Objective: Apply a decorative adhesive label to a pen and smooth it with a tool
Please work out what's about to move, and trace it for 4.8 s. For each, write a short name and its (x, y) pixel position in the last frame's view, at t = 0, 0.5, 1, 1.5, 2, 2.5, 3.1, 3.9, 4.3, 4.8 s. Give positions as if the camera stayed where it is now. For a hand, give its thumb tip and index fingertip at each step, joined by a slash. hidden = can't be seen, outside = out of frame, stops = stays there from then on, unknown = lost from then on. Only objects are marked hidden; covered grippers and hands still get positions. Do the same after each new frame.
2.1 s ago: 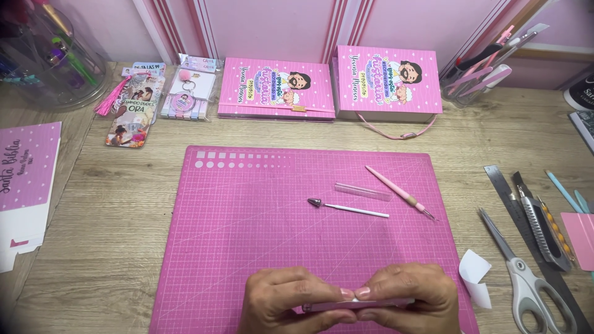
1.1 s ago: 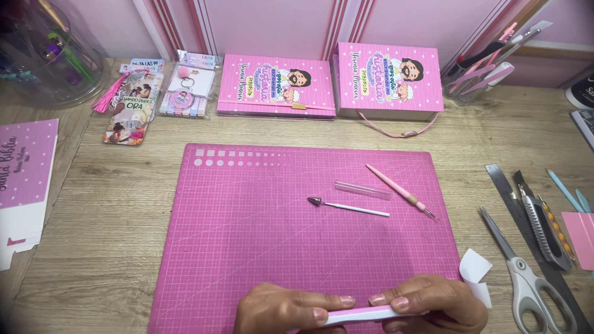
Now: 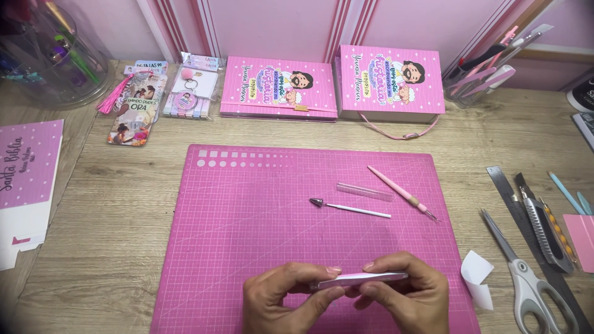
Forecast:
pen barrel with pink label: (358, 279) (355, 284) (357, 284) (353, 279) (349, 277) (350, 275) (357, 273) (359, 261) (356, 260) (354, 258)
left hand: (345, 291)/(336, 274) (353, 292)/(343, 279) (354, 291)/(343, 281) (345, 283)/(340, 276) (338, 284)/(333, 276) (344, 285)/(336, 272) (340, 283)/(333, 274) (331, 279)/(329, 260) (338, 277)/(329, 261) (326, 271)/(327, 252)
right hand: (360, 287)/(368, 273) (356, 291)/(365, 279) (358, 294)/(369, 281) (360, 295)/(362, 268) (366, 294)/(357, 268) (373, 274)/(359, 265) (359, 280)/(371, 269) (349, 283)/(372, 229) (342, 272)/(365, 242) (392, 251)/(369, 249)

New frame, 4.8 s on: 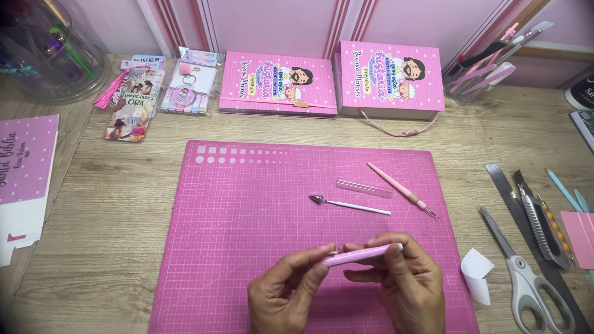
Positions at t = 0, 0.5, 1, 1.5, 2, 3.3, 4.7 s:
pen barrel with pink label: (355, 255) (350, 255) (357, 256) (360, 257) (361, 256) (341, 267) (350, 273)
left hand: (327, 268)/(328, 249) (318, 265)/(323, 242) (320, 265)/(327, 249) (328, 267)/(331, 249) (333, 272)/(334, 256) (349, 290)/(344, 278) (332, 283)/(325, 270)
right hand: (393, 248)/(369, 246) (395, 250)/(371, 247) (389, 265)/(374, 248) (370, 260)/(372, 252) (358, 261)/(369, 245) (359, 261)/(348, 254) (380, 281)/(386, 261)

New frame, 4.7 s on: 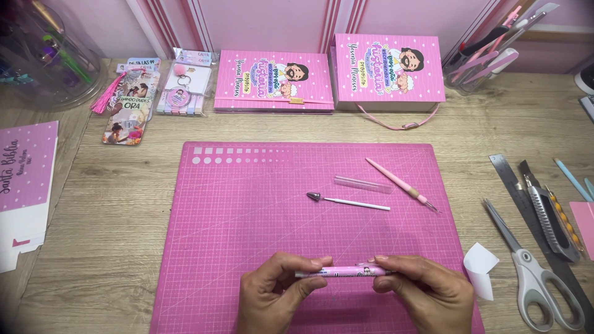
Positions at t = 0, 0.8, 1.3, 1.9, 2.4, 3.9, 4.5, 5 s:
pen barrel with pink label: (345, 272) (425, 232) (436, 221) (425, 219) (387, 230) (362, 246) (374, 245) (369, 248)
white pen refill with metal tip: (349, 202) (349, 202) (349, 202) (359, 204) (345, 222) (314, 245) (327, 242) (326, 245)
left hand: (327, 283)/(320, 270) (339, 200)/(334, 194) (325, 206)/(326, 189) (332, 203)/(332, 197) (332, 223)/(331, 218) (315, 255)/(318, 243) (309, 242)/(307, 237) (324, 251)/(324, 240)
right hand: (377, 279)/(383, 258) (455, 245)/(456, 228) (462, 233)/(463, 221) (450, 229)/(450, 218) (418, 245)/(416, 226) (393, 256)/(392, 239) (404, 254)/(400, 237) (398, 253)/(396, 239)

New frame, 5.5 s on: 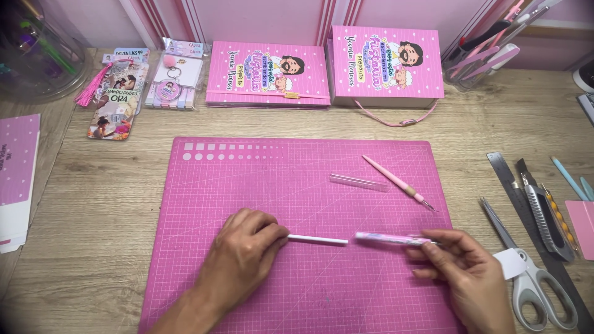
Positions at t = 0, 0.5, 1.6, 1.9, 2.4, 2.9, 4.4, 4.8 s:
pen barrel with pink label: (397, 239) (411, 232) (403, 227) (400, 232) (371, 242) (358, 255) (397, 243) (404, 249)
white pen refill with metal tip: (308, 238) (318, 243) (318, 243) (318, 243) (318, 243) (318, 243) (315, 245) (321, 241)
clear plastic pen tube: (358, 183) (358, 183) (327, 213) (323, 219) (334, 240) (342, 253) (383, 241) (391, 248)
left hand: (286, 242)/(285, 231) (295, 239)/(298, 213) (298, 214)/(303, 202) (297, 222)/(301, 207) (308, 244)/(312, 225) (316, 262)/(316, 236) (294, 244)/(293, 239) (290, 242)/(290, 237)
right hand: (425, 251)/(421, 234) (441, 246)/(439, 232) (434, 241)/(432, 224) (430, 247)/(433, 225) (403, 255)/(405, 232) (391, 268)/(394, 244) (427, 257)/(430, 236) (436, 259)/(436, 241)

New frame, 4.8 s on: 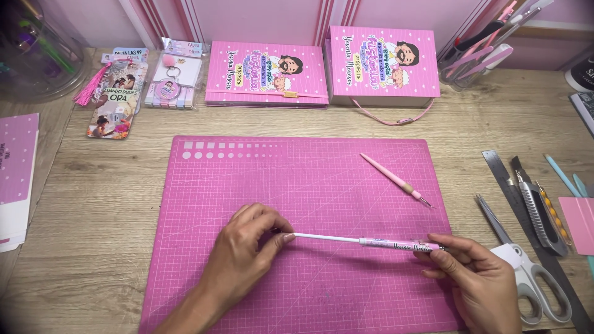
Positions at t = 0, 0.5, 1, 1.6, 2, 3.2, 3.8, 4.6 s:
pen barrel with pink label: (402, 245) (377, 248) (358, 253) (357, 255) (356, 251) (355, 256) (353, 253) (347, 246)
white pen refill with metal tip: (320, 237) (326, 247) (305, 253) (310, 256) (305, 251) (303, 261) (306, 261) (293, 247)
clear plastic pen tube: (389, 244) (364, 248) (344, 253) (348, 255) (344, 251) (341, 257) (340, 256) (333, 246)
left hand: (290, 238)/(290, 233) (310, 254)/(309, 247) (319, 270)/(316, 244) (317, 268)/(314, 251) (315, 267)/(312, 244) (311, 280)/(309, 240) (305, 262)/(298, 270) (302, 255)/(300, 243)
right hand: (434, 254)/(433, 237) (408, 256)/(409, 238) (389, 263)/(392, 242) (395, 250)/(389, 272) (396, 247)/(389, 276) (384, 256)/(379, 243) (385, 253)/(377, 238) (381, 251)/(368, 234)

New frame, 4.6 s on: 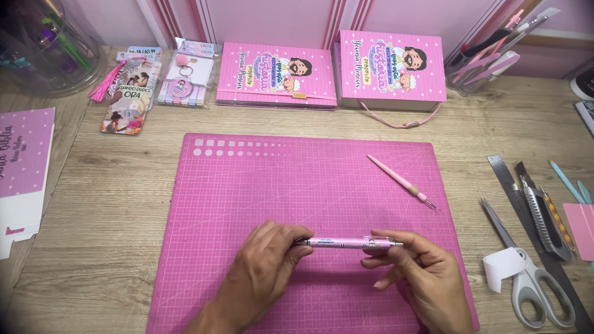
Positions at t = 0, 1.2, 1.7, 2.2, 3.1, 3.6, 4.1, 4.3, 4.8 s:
pen barrel with pink label: (355, 243) (354, 247) (351, 248) (352, 240) (351, 239) (358, 237) (400, 237) (383, 243) (349, 246)
white pen refill with metal tip: (303, 242) (308, 250) (302, 250) (301, 240) (306, 239) (309, 233) (308, 226) stops
clear plastic pen tube: (341, 243) (342, 248) (337, 249) (340, 240) (339, 239) (346, 237) (389, 236) (370, 241) (335, 245)
left hand: (311, 250)/(309, 238) (312, 252)/(307, 248) (299, 248)/(290, 275) (306, 254)/(299, 243) (311, 250)/(305, 238) (299, 243)/(297, 224) (292, 230)/(290, 220) (303, 234)/(304, 218) (316, 253)/(317, 236)
right hand: (388, 250)/(375, 233) (389, 245)/(372, 241) (384, 248)/(369, 239) (386, 240)/(369, 234) (386, 239)/(369, 233) (389, 239)/(375, 233) (434, 242)/(421, 238) (418, 248)/(405, 241) (383, 248)/(369, 242)

